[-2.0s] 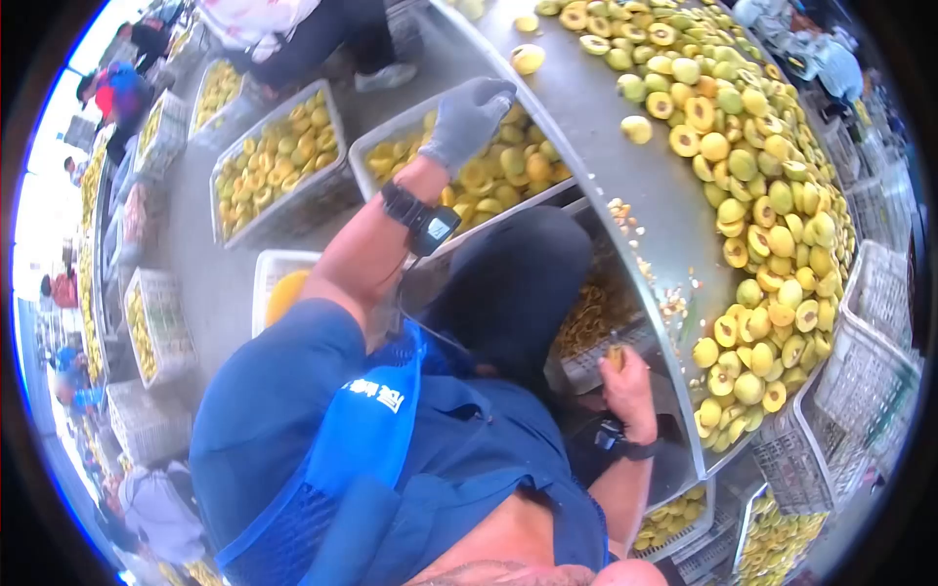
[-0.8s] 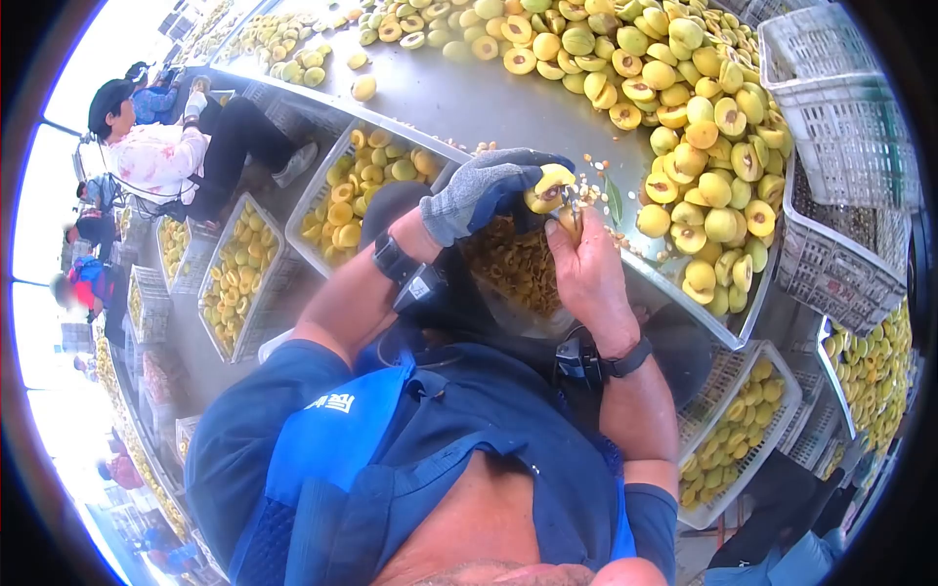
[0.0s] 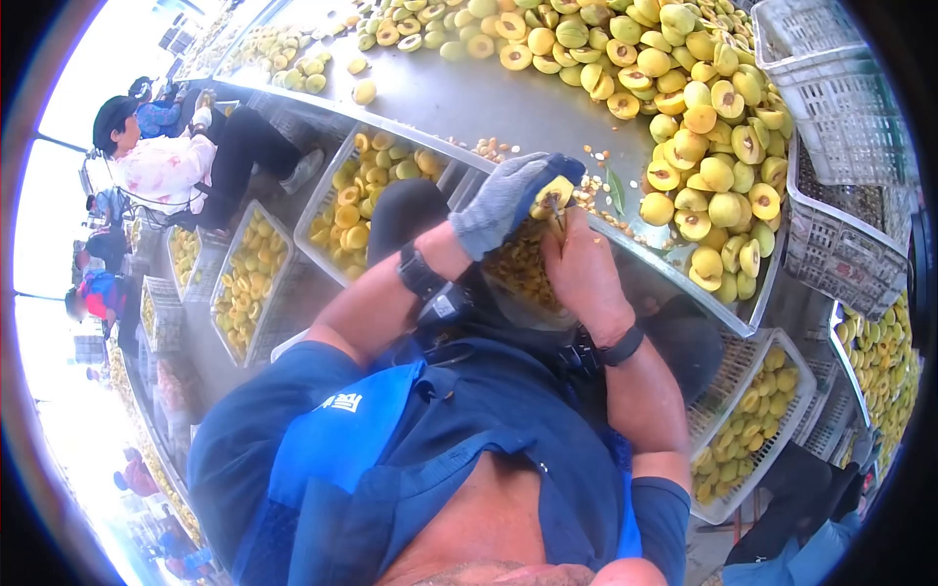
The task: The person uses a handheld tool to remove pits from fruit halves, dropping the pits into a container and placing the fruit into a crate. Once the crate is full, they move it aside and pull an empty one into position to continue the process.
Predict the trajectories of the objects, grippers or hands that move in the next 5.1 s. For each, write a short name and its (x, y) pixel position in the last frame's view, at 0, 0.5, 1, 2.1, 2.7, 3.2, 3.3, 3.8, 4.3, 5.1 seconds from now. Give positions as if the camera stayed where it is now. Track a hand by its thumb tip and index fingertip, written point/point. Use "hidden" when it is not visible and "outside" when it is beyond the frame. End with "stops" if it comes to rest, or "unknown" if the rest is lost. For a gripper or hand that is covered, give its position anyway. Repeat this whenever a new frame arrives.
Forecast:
wooden-handled pitting tool: (557, 221) (547, 240) (553, 257) (566, 231) (653, 226) (618, 224) (614, 227) (609, 219) (605, 223) (597, 228)
yellow peach half: (551, 196) (554, 205) (363, 180) hidden hidden hidden hidden hidden hidden hidden
yellow peach half: (663, 176) (663, 176) (663, 176) (663, 176) (636, 190) (613, 196) (603, 198) (603, 183) (595, 193) (588, 191)
left hand: (556, 170)/(575, 165) (563, 181)/(579, 191) (354, 157)/(375, 153) (552, 122)/(561, 108) (633, 183)/(636, 176) (608, 196)/(609, 182) (602, 200)/(598, 181) (594, 195)/(591, 177) (593, 175)/(604, 167) (589, 215)/(599, 175)
right hand: (551, 235)/(563, 232) (535, 252)/(544, 267) (546, 268)/(560, 263) (555, 243)/(568, 235) (638, 232)/(653, 234) (613, 232)/(624, 234) (606, 232)/(618, 232) (599, 237)/(612, 235) (593, 237)/(594, 230) (583, 248)/(575, 247)

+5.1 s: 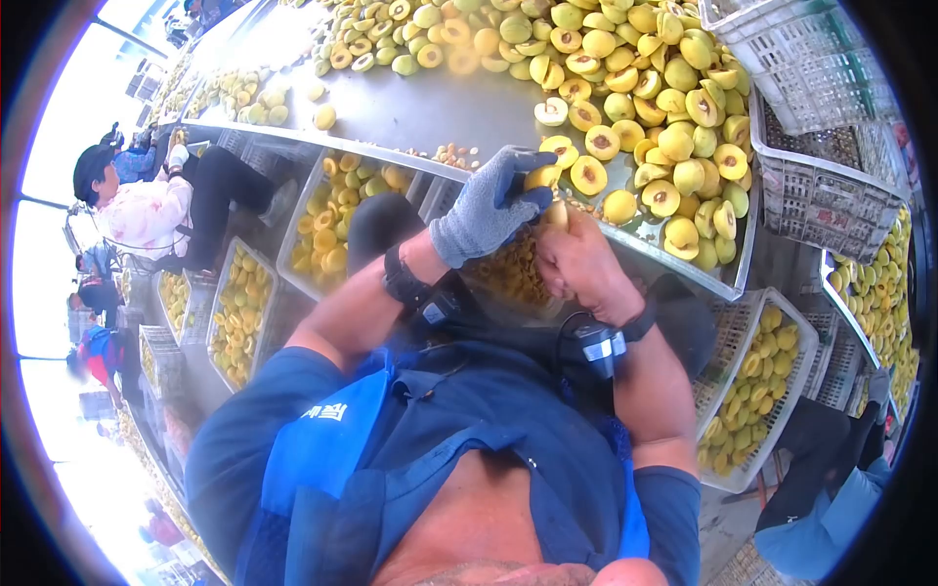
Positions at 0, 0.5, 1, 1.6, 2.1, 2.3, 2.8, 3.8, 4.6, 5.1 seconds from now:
wooden-handled pitting tool: (557, 214) (553, 217) (538, 224) (527, 248) (545, 264) (538, 262) (528, 266) (552, 230) (556, 210) (550, 209)
yellow peach half: (542, 179) (534, 186) (534, 191) (497, 186) (301, 217) (295, 261) hidden hidden hidden hidden
yellow peach half: (558, 152) (558, 152) (558, 152) (558, 152) (558, 152) (558, 152) (558, 152) (559, 158) (541, 176) (536, 175)
left hand: (546, 202)/(550, 161) (540, 208)/(548, 167) (527, 157)/(542, 164) (506, 155)/(525, 161) (301, 193)/(325, 190) (286, 247)/(298, 245) (281, 253)/(283, 257) (557, 168)/(554, 146) (538, 188)/(540, 155) (536, 191)/(527, 153)
right hand: (546, 236)/(539, 236) (544, 236)/(542, 228) (535, 233)/(542, 218) (525, 260)/(527, 246) (549, 276)/(558, 271) (537, 276)/(545, 269) (522, 278)/(533, 267) (548, 239)/(560, 231) (550, 217)/(558, 217) (549, 217)/(562, 212)

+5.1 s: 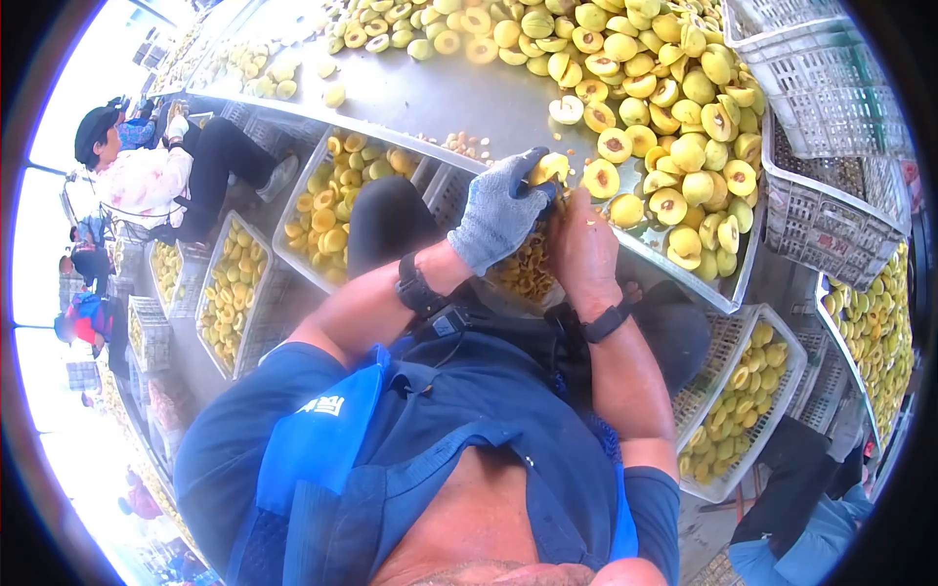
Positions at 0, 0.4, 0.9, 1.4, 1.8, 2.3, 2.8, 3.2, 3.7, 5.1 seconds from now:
wooden-handled pitting tool: (560, 207) (555, 209) (526, 240) (530, 244) (521, 245) (514, 238) (586, 229) (599, 210) (574, 215) (526, 244)
yellow peach half: (550, 171) (548, 177) (539, 215) (442, 176) (315, 201) hidden hidden hidden hidden hidden
yellow peach half: (601, 179) (601, 179) (601, 179) (601, 179) (601, 179) (601, 179) (602, 184) (583, 176) (569, 186) (322, 180)
left hand: (549, 187)/(542, 148) (542, 185)/(542, 158) (543, 193)/(553, 203) (422, 138)/(452, 151) (308, 184)/(312, 186) (321, 105)/(327, 95) (598, 186)/(596, 166) (577, 177)/(583, 155) (564, 185)/(569, 170) (313, 164)/(320, 165)
right hand: (558, 214)/(571, 211) (547, 225)/(548, 207) (514, 259)/(512, 253) (526, 259)/(537, 251) (512, 258)/(528, 255) (510, 250)/(522, 243) (578, 234)/(590, 231) (590, 219)/(601, 218) (565, 226)/(569, 222) (520, 254)/(535, 252)

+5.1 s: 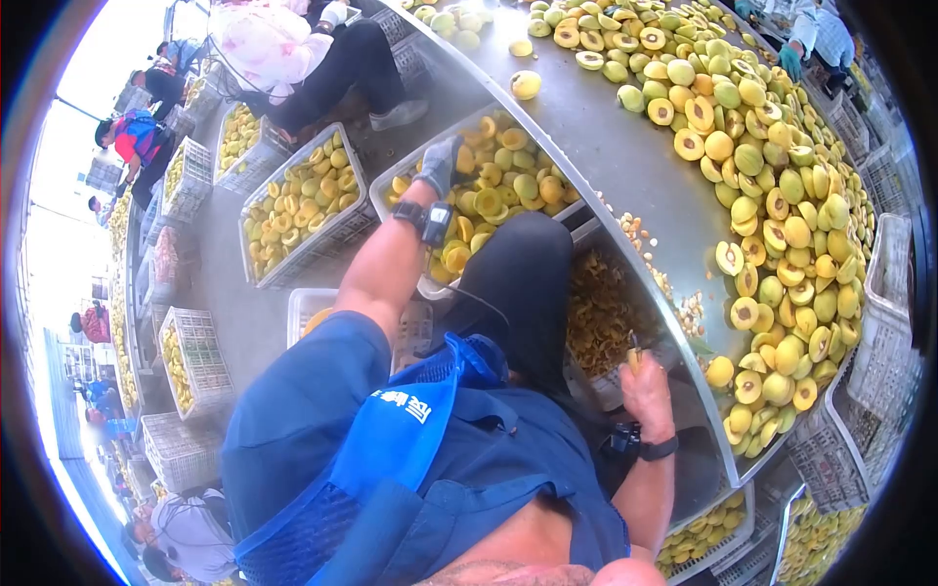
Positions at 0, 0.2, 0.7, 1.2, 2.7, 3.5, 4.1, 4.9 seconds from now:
wooden-handled pitting tool: (635, 356) (630, 353) (667, 364) (716, 387) (692, 371) (676, 384) (643, 366) (624, 365)
yellow peach half: (744, 312) (744, 312) (744, 312) (732, 321) (700, 338) (690, 350) (637, 302) (482, 176)
left hand: (463, 137)/(468, 142) (454, 111)/(451, 119) (724, 223)/(727, 211) (736, 323)/(745, 305) (695, 353)/(706, 322) (694, 346)/(703, 333) (651, 273)/(659, 285) (468, 162)/(472, 165)
right hand: (626, 364)/(636, 365) (622, 362)/(632, 360) (658, 374)/(668, 372) (709, 389)/(715, 387) (686, 377)/(688, 376) (660, 391)/(661, 393) (624, 383)/(627, 386) (610, 374)/(616, 382)

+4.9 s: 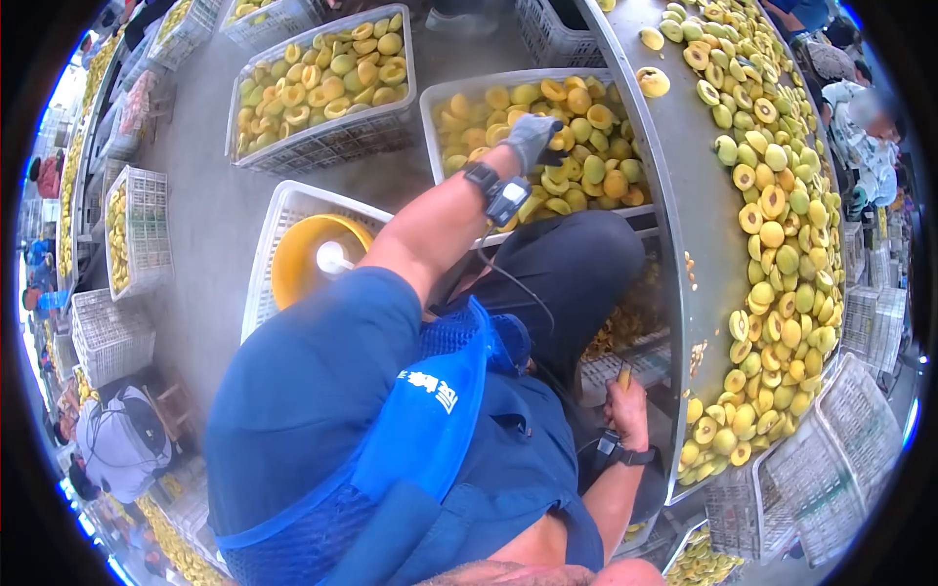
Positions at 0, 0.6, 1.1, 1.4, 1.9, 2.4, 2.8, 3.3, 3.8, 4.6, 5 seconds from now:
wooden-handled pitting tool: (624, 378) (619, 375) (623, 358) (619, 365) (630, 382) (632, 394) (637, 405) (638, 402) (646, 399) (711, 300) (717, 309)
left hand: (555, 119)/(555, 123) (610, 117)/(600, 95) (621, 109)/(609, 90) (609, 139)/(609, 117) (563, 163)/(566, 145) (574, 205)/(586, 182) (513, 183)/(520, 152) (477, 104)/(474, 87) (479, 126)/(475, 98) (492, 188)/(494, 162) (482, 169)/(481, 148)
right hand: (609, 382)/(611, 390) (608, 372)/(606, 379) (611, 354)/(610, 365) (605, 360)/(605, 370) (614, 380)/(615, 388) (616, 392)/(615, 397) (623, 400)/(621, 407) (625, 398)/(623, 405) (632, 397)/(630, 402) (717, 317)/(728, 311) (742, 307)/(744, 302)

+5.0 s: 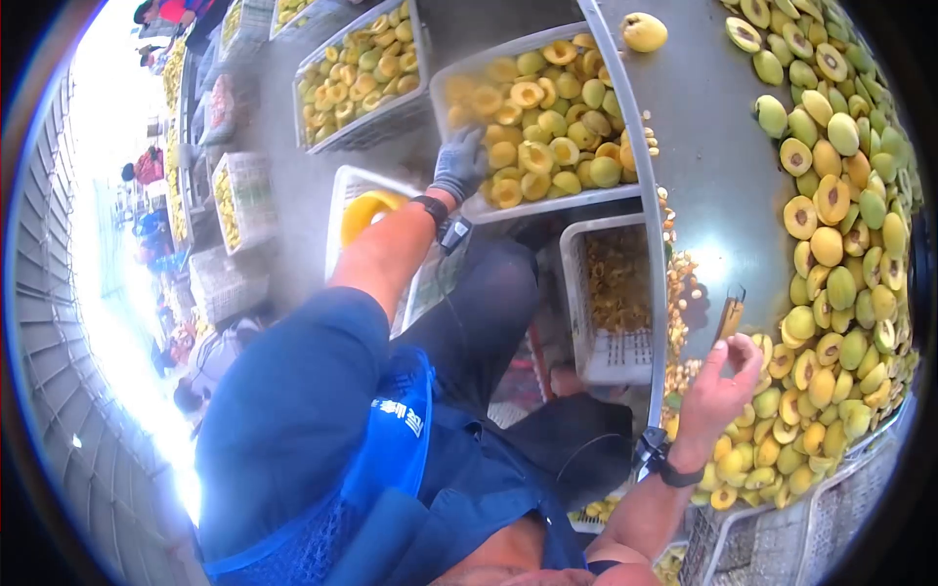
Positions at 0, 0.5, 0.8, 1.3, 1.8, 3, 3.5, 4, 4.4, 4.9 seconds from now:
white plastic crate of peach halves: (539, 122) (539, 122) (539, 122) (539, 122) (539, 122) (539, 122) (531, 112) (493, 124) (439, 120) (442, 108)
left hand: (482, 150)/(482, 129) (272, 302)/(273, 289) (315, 417)/(315, 407) (280, 381)/(281, 372) (273, 232)/(283, 225) (369, 144)/(376, 145) (467, 144)/(473, 143) (426, 173)/(435, 167) (390, 189)/(398, 182) (388, 198)/(393, 196)
right hand: (724, 346)/(734, 339) (637, 520)/(636, 523) (637, 551)/(640, 553) (643, 564)/(639, 566) (477, 551)/(484, 553) (528, 261)/(524, 276) (527, 208)/(524, 218) (483, 242)/(492, 248) (519, 156)/(529, 160) (559, 105)/(579, 106)

